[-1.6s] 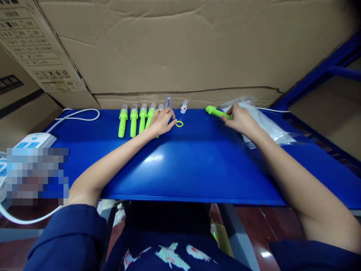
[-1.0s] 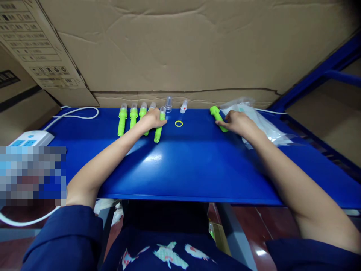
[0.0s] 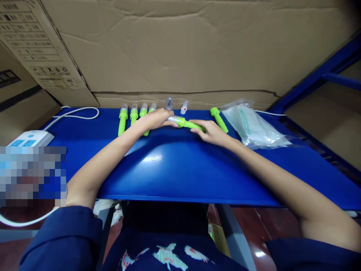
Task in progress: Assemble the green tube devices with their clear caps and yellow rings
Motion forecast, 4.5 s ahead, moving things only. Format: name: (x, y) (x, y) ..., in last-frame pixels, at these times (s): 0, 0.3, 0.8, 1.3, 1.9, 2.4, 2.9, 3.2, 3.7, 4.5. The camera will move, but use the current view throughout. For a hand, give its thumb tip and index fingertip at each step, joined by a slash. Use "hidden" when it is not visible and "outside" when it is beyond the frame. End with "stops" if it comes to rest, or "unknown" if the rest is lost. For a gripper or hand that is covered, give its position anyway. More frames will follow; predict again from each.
green tube: (191, 125) (192, 122) (196, 120) (230, 99) (222, 108) (217, 110) (202, 115) (197, 119) (192, 122) (191, 118)
clear cap: (174, 120) (172, 124) (171, 123) (174, 116) (179, 100) (162, 110) (161, 107) stops
yellow ring: hidden hidden (181, 123) (212, 98) (206, 112) (201, 115) (188, 114) (186, 121) (180, 123) (173, 114)
small white insert: hidden hidden hidden (178, 115) (177, 109) stops
left hand: (176, 125)/(173, 120) (179, 119)/(170, 132) (178, 115)/(169, 131) (176, 114)/(174, 117) (179, 106)/(178, 97) (164, 111)/(161, 103) (193, 121)/(183, 115) (187, 125)/(179, 127) (176, 124)/(178, 119) (168, 116)/(167, 118)
right hand: (190, 129)/(186, 124) (195, 124)/(188, 121) (202, 111)/(203, 112) (239, 93)/(242, 93) (230, 99)/(233, 97) (223, 103)/(228, 100) (211, 111)/(213, 111) (204, 113)/(207, 114) (197, 119)/(205, 121) (197, 124)/(206, 121)

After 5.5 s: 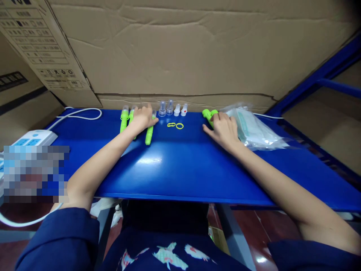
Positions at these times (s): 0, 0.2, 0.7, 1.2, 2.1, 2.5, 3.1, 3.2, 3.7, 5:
green tube: (150, 132) (165, 138) (178, 126) (192, 119) (215, 111) (212, 112) (209, 114) (209, 114) (209, 114) (196, 123)
clear cap: (154, 114) (155, 120) (161, 125) (164, 127) (175, 107) (165, 109) (163, 111) hidden hidden hidden
yellow ring: hidden hidden (173, 128) (177, 123) (194, 112) (192, 112) (190, 115) (191, 115) (191, 115) (183, 123)
left hand: (155, 117)/(149, 107) (154, 119)/(158, 115) (170, 131)/(160, 132) (177, 123)/(166, 135) (177, 111)/(175, 104) (168, 113)/(166, 104) (167, 113)/(166, 103) (171, 113)/(172, 103) (179, 109)/(180, 100) (182, 126)/(179, 124)
right hand: (203, 125)/(207, 122) (172, 131)/(180, 133) (178, 129)/(175, 125) (191, 118)/(195, 115) (214, 112)/(218, 109) (212, 112)/(215, 109) (210, 114)/(213, 112) (210, 114)/(213, 112) (209, 115)/(213, 112) (200, 118)/(204, 122)

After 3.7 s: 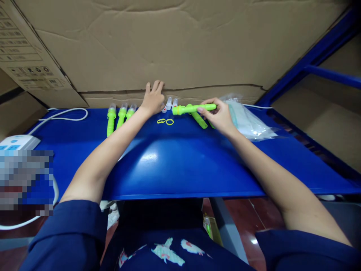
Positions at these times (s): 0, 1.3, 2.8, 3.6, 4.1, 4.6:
green tube: (194, 108) (182, 118) (186, 114) (191, 111) (195, 117) (195, 117)
green tube: (129, 115) (129, 115) (129, 115) (126, 132) (166, 123) (180, 112)
clear cap: (133, 107) (133, 107) (133, 107) (133, 109) (147, 103) (154, 114)
yellow ring: (179, 111) (172, 119) (162, 109) (166, 123) stops
yellow ring: hidden hidden hidden hidden (158, 113) (166, 113)
left hand: (167, 105)/(168, 96) (170, 122)/(168, 120) (158, 114)/(158, 116) (136, 116)/(128, 100) (157, 106)/(152, 101) (160, 107)/(155, 118)
right hand: (196, 109)/(201, 106) (187, 113)/(192, 117) (191, 117)/(187, 111) (190, 119)/(192, 118) (175, 117)/(173, 132) (188, 109)/(188, 112)

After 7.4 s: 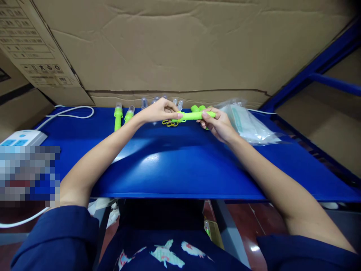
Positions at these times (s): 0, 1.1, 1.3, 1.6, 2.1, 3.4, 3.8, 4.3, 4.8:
green tube: (194, 116) (185, 120) (188, 114) (198, 111) (193, 115) hidden (198, 120) stops
green tube: (129, 117) (129, 117) (129, 117) (129, 117) (125, 132) (178, 123) (183, 124) (208, 103) (204, 109)
clear cap: (131, 108) (131, 108) (131, 108) (131, 108) hidden hidden (159, 123) (159, 111) (165, 106)
yellow ring: (182, 117) (167, 113) (166, 112) (167, 115) (163, 123) stops
yellow ring: hidden hidden hidden hidden hidden (167, 122) (169, 124) (193, 102) (188, 111)
left hand: (185, 118)/(180, 119) (163, 115)/(162, 117) (162, 115)/(162, 118) (161, 119)/(161, 122) (140, 112)/(134, 106) unknown
right hand: (201, 114)/(203, 115) (184, 126)/(193, 122) (189, 122)/(197, 116) (202, 115)/(207, 113) (197, 122)/(199, 120) (185, 126)/(184, 119) (189, 118)/(193, 118) (217, 99)/(222, 98) (212, 105)/(215, 102)

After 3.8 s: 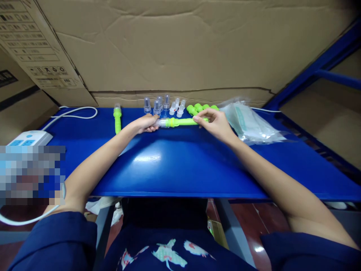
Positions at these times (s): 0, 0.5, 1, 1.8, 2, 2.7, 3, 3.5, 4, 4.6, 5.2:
green tube: (187, 122) (213, 101) (209, 107) (208, 110) (209, 109) (207, 110) (195, 117) (188, 120) (178, 124) (178, 121) (199, 118)
clear cap: (162, 123) (162, 111) (168, 106) (173, 100) (172, 88) (151, 106) stops
yellow ring: (172, 123) (196, 101) (191, 109) (188, 113) (188, 112) (186, 114) (180, 120) (178, 122) (169, 115) (164, 113) (164, 124)
left hand: (161, 117)/(158, 123) (159, 107)/(160, 111) (167, 108)/(170, 101) (173, 105)/(177, 97) (172, 93)/(172, 83) (156, 108)/(154, 98) (183, 126)/(180, 117) (174, 126)/(177, 121) (166, 119)/(168, 119) (161, 117)/(159, 121) (159, 117)/(152, 123)
right hand: (192, 116)/(197, 117) (220, 98)/(225, 96) (216, 103)/(218, 100) (211, 105)/(214, 103) (214, 105)/(216, 101) (209, 108)/(212, 105) (202, 113)/(203, 111) (198, 115)/(199, 114) (182, 130)/(179, 126) (185, 127)/(181, 125) (202, 120)/(204, 120)

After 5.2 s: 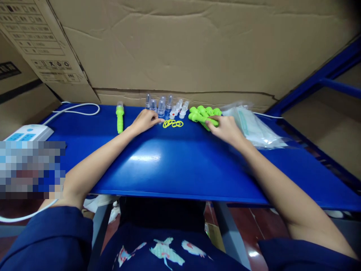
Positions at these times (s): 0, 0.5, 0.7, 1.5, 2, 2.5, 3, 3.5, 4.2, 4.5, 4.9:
green tube: (120, 120) (120, 123) (138, 118) (193, 122) (198, 123) (208, 115) (207, 118) (209, 119) (201, 121) (195, 123) (190, 123)
clear cap: (120, 104) (130, 102) (135, 102) (165, 126) (168, 127) (157, 116) (165, 104) (161, 81) (152, 102) (149, 109) (149, 109)
small white insert: hidden hidden hidden hidden (172, 127) (161, 117) (168, 114) (168, 114) hidden hidden hidden
left hand: (162, 117)/(154, 123) (126, 110)/(117, 101) (140, 102)/(137, 100) (174, 126)/(159, 133) (176, 125)/(162, 135) (161, 116)/(155, 114) (170, 113)/(167, 106) (170, 88)/(162, 81) (168, 116)/(163, 107) (183, 130)/(177, 124) (178, 128)/(176, 125)
right hand: (204, 122)/(206, 122) (191, 124)/(200, 123) (190, 123)/(194, 125) (196, 125)/(195, 122) (199, 117)/(203, 117) (210, 110)/(215, 109) (207, 113)/(213, 112) (206, 114)/(212, 112) (202, 116)/(205, 116) (199, 116)/(200, 119) (197, 116)/(199, 120)

